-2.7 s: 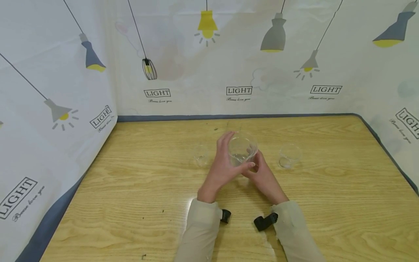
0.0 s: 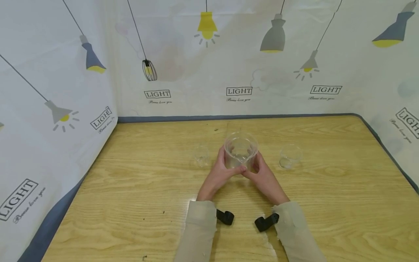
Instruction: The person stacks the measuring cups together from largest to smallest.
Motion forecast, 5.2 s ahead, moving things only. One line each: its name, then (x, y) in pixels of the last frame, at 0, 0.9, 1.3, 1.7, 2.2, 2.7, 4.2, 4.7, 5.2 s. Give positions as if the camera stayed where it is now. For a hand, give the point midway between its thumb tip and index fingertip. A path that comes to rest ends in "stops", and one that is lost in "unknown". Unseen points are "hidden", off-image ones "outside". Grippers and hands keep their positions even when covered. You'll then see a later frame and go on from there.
right hand: (245, 156) (244, 157) (248, 157) (252, 158) (260, 158) (266, 167) (294, 152) stops

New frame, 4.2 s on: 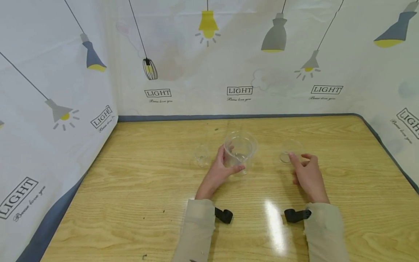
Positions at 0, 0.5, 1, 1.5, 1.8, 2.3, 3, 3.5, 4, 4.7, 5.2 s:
right hand: (295, 152) (295, 150) (294, 150) (292, 149) (291, 148) (290, 147) (288, 146) (284, 146) stops

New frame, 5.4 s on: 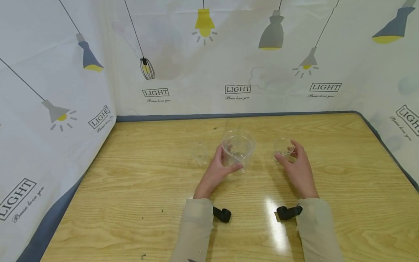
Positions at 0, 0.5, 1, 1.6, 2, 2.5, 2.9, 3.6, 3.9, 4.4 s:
medium clear measuring cup: (283, 149) (283, 150) (281, 150) (282, 150) (281, 150) (280, 150) (278, 151) (275, 152) (273, 152) (268, 152)
right hand: (282, 146) (281, 146) (280, 145) (279, 146) (280, 146) (278, 146) (276, 146) (272, 147) (271, 147) (266, 148)

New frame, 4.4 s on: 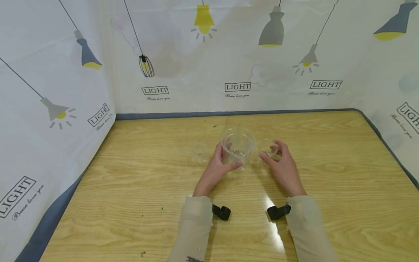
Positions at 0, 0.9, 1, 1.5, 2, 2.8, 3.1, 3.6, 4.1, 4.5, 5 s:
medium clear measuring cup: (268, 150) (266, 150) (266, 151) (266, 151) (267, 150) (271, 143) (272, 140) (274, 140) (274, 139) stops
right hand: (266, 146) (265, 147) (265, 146) (264, 147) (265, 146) (267, 138) (268, 136) (272, 136) (272, 135) stops

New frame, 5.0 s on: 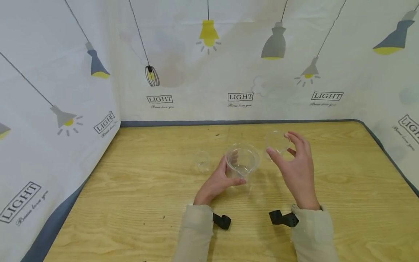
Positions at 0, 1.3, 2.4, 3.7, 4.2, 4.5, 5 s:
medium clear measuring cup: (276, 145) (254, 148) (247, 153) (243, 157) stops
right hand: (274, 141) (251, 145) (244, 149) (242, 154) (242, 155) stops

